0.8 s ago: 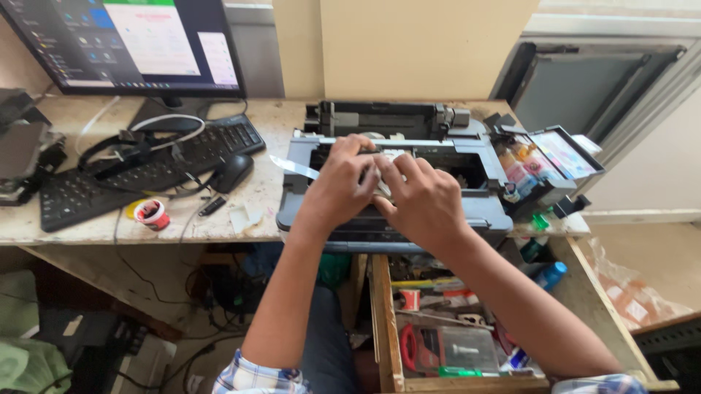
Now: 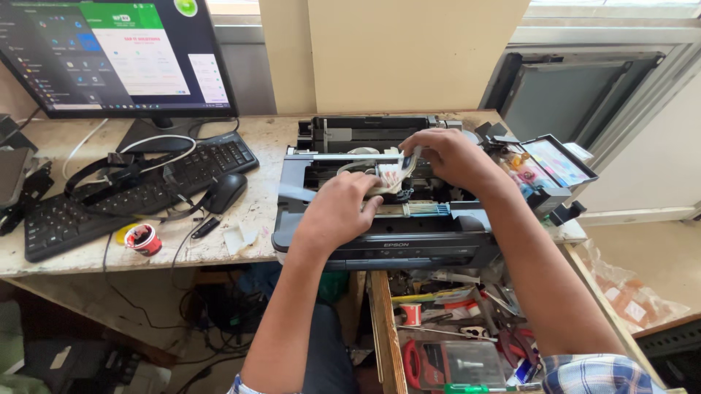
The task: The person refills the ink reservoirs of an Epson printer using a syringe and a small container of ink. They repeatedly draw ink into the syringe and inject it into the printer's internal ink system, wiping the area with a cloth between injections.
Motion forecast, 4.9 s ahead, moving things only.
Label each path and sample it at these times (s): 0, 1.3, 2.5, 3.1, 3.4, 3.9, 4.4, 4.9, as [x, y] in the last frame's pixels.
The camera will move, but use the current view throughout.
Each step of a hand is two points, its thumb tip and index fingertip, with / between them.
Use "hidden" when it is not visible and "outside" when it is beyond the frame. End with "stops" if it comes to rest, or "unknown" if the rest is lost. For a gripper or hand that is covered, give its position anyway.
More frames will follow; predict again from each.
left hand: [379, 201]/[377, 186] [367, 182]/[362, 186] [363, 179]/[359, 183] [363, 179]/[359, 184] [364, 181]/[359, 185] [366, 183]/[362, 188] [381, 197]/[373, 199] [383, 201]/[379, 195]
right hand: [427, 156]/[407, 147] [415, 166]/[399, 160] [423, 162]/[396, 155] [416, 164]/[396, 161] [419, 168]/[403, 168] [417, 173]/[404, 171] [413, 189]/[399, 176] [412, 191]/[400, 183]

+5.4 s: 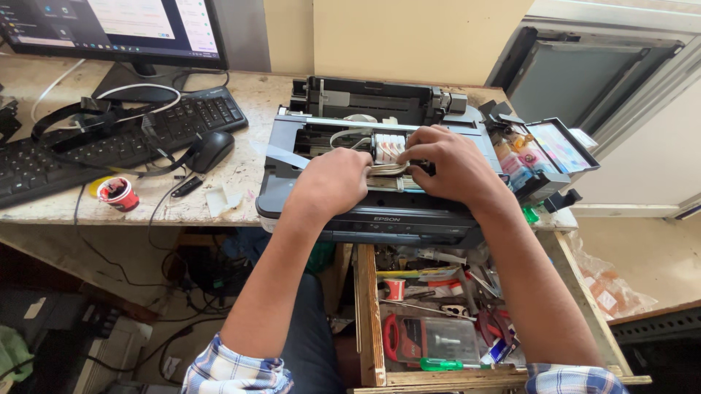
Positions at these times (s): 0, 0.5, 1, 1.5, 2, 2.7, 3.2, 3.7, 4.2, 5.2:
left hand: [365, 172]/[365, 172] [367, 172]/[361, 179] [361, 164]/[354, 169] [371, 164]/[358, 172] [372, 166]/[358, 176] [369, 166]/[356, 178] [376, 176]/[363, 186] [378, 174]/[363, 187] [372, 165]/[360, 175] [382, 174]/[368, 187]

